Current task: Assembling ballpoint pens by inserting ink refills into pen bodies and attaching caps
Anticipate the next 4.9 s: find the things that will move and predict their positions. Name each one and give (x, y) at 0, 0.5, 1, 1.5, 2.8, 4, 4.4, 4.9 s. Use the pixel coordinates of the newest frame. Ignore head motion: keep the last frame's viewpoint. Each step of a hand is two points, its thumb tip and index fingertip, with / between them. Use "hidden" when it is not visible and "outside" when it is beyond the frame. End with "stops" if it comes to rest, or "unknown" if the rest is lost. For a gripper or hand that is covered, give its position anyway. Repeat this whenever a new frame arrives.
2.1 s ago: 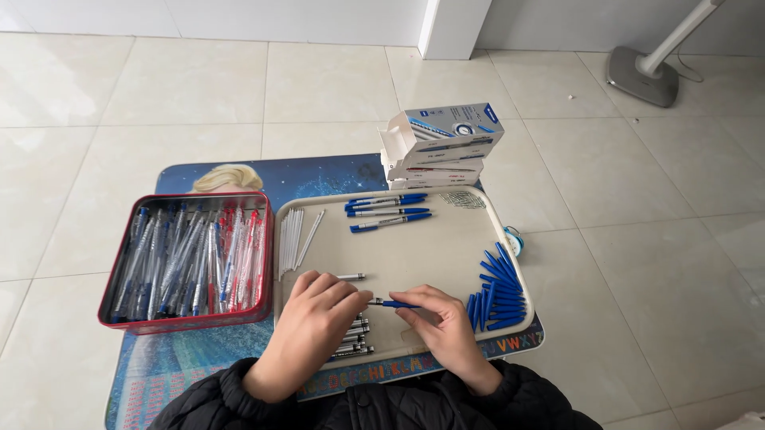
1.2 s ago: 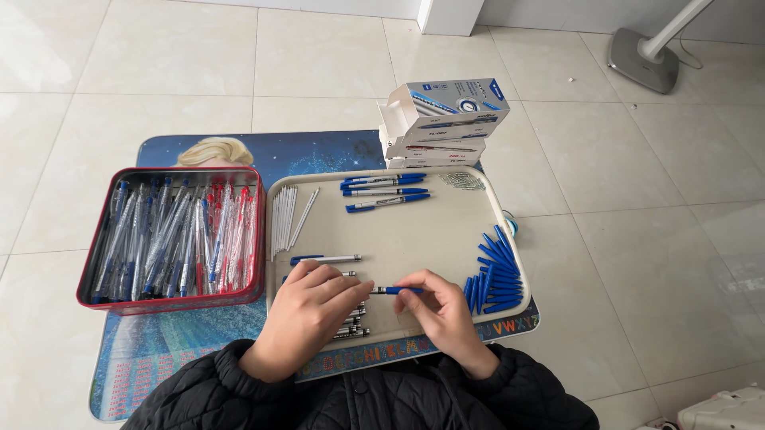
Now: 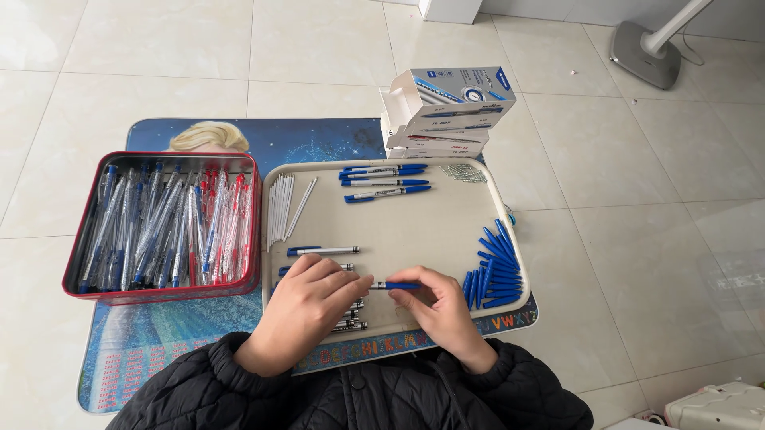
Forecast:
blue and white ballpoint pen: (373, 285) (361, 315) (382, 331) (376, 321) (376, 190) (390, 190) stops
white ink refill: (300, 209) (300, 209) (300, 209) (300, 209) (300, 209) (308, 220) (326, 209) (404, 262)
left hand: (359, 290)/(367, 280) (356, 338)/(365, 315) (343, 364)/(391, 337) (332, 345)/(390, 317) (534, 320)/(528, 308) (543, 326)/(535, 330) (401, 322)/(404, 331) (383, 272)/(400, 253)
right hand: (390, 292)/(387, 283) (392, 308)/(390, 302) (395, 319)/(392, 310) (395, 316)/(390, 306) (402, 181)/(401, 176) (333, 210)/(321, 204) (356, 203)/(347, 203) (407, 259)/(400, 252)

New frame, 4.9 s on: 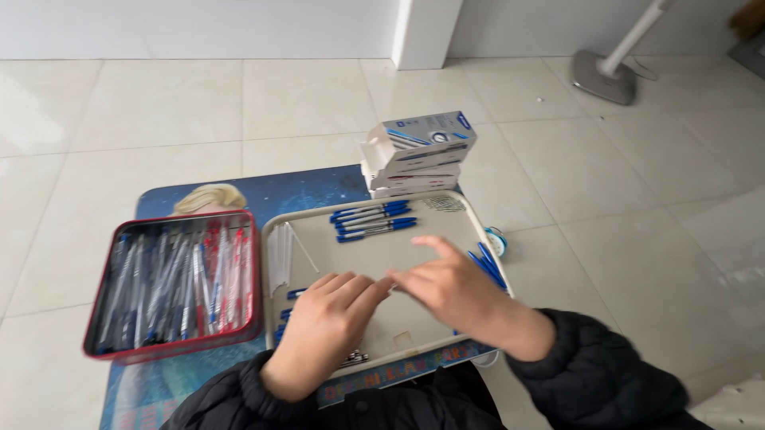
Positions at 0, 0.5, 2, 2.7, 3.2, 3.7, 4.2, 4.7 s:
white ink refill: (392, 287) (299, 258) (403, 354) (413, 346) (408, 352) (394, 342) (395, 342) (410, 349)
blue pen grip section: hidden hidden hidden hidden hidden (480, 286) (487, 293) (441, 303)
small metal spring: hidden hidden (433, 312) (429, 324) (423, 332) (406, 324) (409, 324) hidden
left hand: (375, 298)/(388, 279) (287, 273)/(291, 270) (386, 388)/(392, 380) (393, 381)/(397, 376) (392, 380)/(398, 376) (376, 373)/(385, 369) (380, 374)/(386, 368) (392, 378)/(400, 373)
right hand: (396, 284)/(389, 278) (459, 210)/(457, 208) (437, 310)/(434, 307) (434, 315)/(429, 317) (436, 338)/(420, 328) (494, 297)/(472, 290) (479, 298)/(474, 282) (444, 306)/(438, 297)

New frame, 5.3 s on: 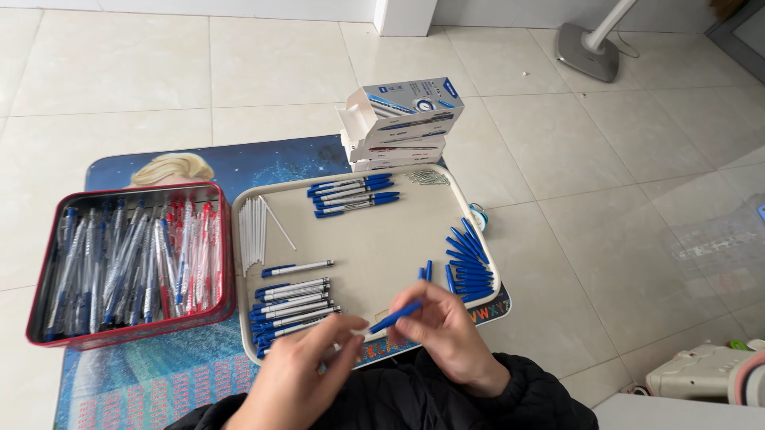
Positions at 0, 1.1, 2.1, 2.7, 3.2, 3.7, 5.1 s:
white pen barrel with blue clip: (298, 268) (298, 268) (287, 293) (334, 334) (338, 326) (340, 322) (317, 363)
white ink refill: (361, 334) hidden (363, 292) hidden hidden hidden hidden
blue pen grip section: (396, 317) (401, 305) (405, 296) (384, 325) (391, 320) (391, 313) (380, 344)
left hand: (359, 346)/(364, 332) (343, 296)/(342, 268) (281, 305)/(298, 287) (334, 338)/(344, 325) (330, 331)/(340, 320) (333, 330)/(339, 316) (317, 388)/(358, 362)
right hand: (398, 324)/(398, 313) (388, 314)/(388, 299) (392, 302)/(386, 291) (371, 333)/(366, 317) (384, 330)/(381, 314) (387, 326)/(383, 312) (369, 352)/(366, 349)

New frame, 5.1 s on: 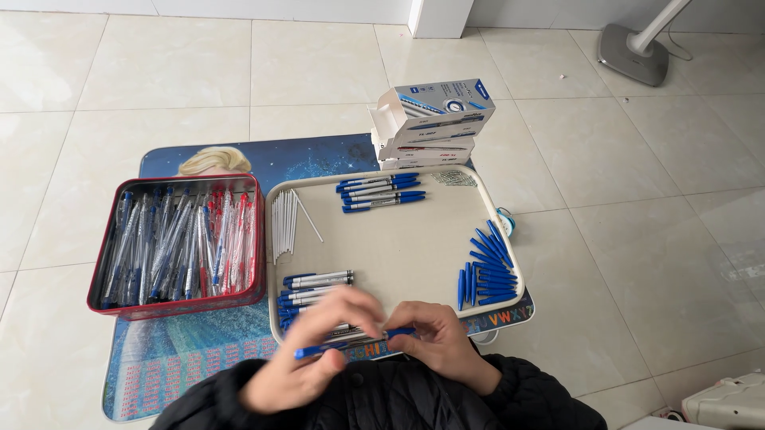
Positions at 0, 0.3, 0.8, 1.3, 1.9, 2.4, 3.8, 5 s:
white pen barrel with blue clip: (339, 343) (249, 320) (209, 331) (203, 332) (205, 335) (319, 375) (383, 198) (383, 198)
blue pen grip section: (400, 332) (345, 328) (315, 321) (320, 323) (321, 325) (396, 346) (411, 192) (411, 192)
white ink refill: (307, 215) (307, 215) (307, 215) (307, 215) (307, 215) (307, 215) (309, 214) (312, 289)
left hand: (340, 363)/(379, 347) (176, 337)/(305, 309) (139, 336)/(254, 314) (132, 341)/(256, 312) (135, 341)/(262, 302) (270, 393)/(343, 386) (314, 265)/(312, 264) (290, 262)/(310, 288)
right hand: (388, 342)/(385, 339) (387, 341)/(375, 322) (395, 327)/(385, 325) (396, 324)/(386, 327) (395, 325)/(385, 328) (374, 354)/(373, 345) (312, 232)/(325, 226) (467, 184)/(465, 186)

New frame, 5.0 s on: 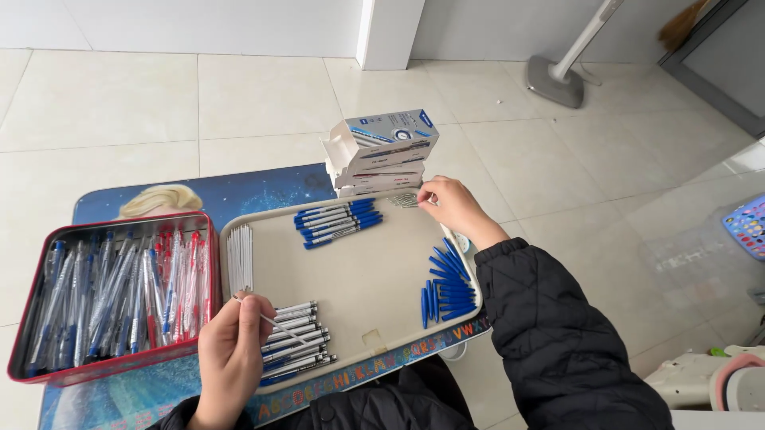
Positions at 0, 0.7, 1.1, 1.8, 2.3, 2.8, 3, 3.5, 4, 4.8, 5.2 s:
white ink refill: (275, 324) (272, 322) (302, 359) (374, 364) (380, 362) (350, 360) (347, 354) (337, 329) (340, 337) (404, 300) (355, 314)
blue pen grip section: hidden hidden hidden hidden hidden hidden (428, 303) (391, 322) (383, 334) (399, 320) (391, 313)
small metal spring: hidden hidden (395, 217) (390, 314) (392, 316) (357, 325) (350, 320) (353, 330) (360, 336) hidden hidden
left hand: (249, 298)/(273, 322) (253, 299)/(275, 322) (287, 325)/(318, 357) (387, 351)/(367, 402) (388, 351)/(366, 402) (358, 341)/(379, 359) (351, 335)/(372, 352) (341, 335)/(352, 309) (334, 341)/(354, 313) (296, 314)/(301, 289) (277, 305)/(284, 317)
right hand: (421, 204)/(420, 206) (424, 206)/(422, 209) (409, 228)/(397, 226) (394, 310)/(387, 314) (393, 322)/(389, 324) (417, 306)/(415, 302) (417, 306)/(427, 302) (392, 328)/(393, 319) (379, 341)/(372, 330) (400, 328)/(391, 316) (386, 319)/(374, 311)

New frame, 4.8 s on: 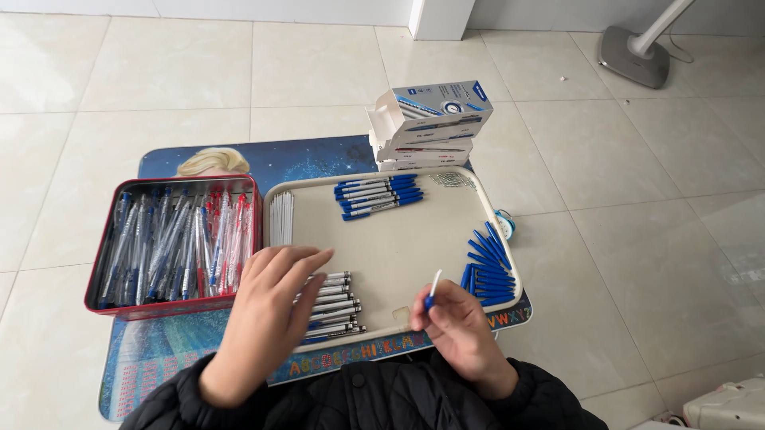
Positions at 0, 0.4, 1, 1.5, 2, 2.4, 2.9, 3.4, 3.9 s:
white ink refill: (435, 284) (384, 291) (378, 285) (374, 288) hidden hidden hidden hidden hidden
blue pen grip section: (428, 303) (421, 295) (414, 289) (412, 292) (393, 312) (405, 314) (406, 309) (407, 312) (398, 310)
white pen barrel with blue clip: hidden (325, 273) (332, 278) (319, 287) (357, 311) stops
left hand: (325, 284)/(331, 261) (309, 272)/(315, 285) (310, 281)/(333, 264) (322, 298)/(340, 280) (361, 321)/(364, 308) (361, 321)/(368, 311) (361, 319)/(370, 308) (356, 327)/(372, 307) (354, 319)/(367, 305)
right hand: (429, 312)/(420, 298) (415, 300)/(403, 291) (407, 292)/(395, 286) (403, 295)/(392, 289) (385, 317)/(380, 302) (400, 320)/(393, 308) (397, 317)/(386, 302) (391, 310)/(389, 308) (400, 305)/(391, 317)

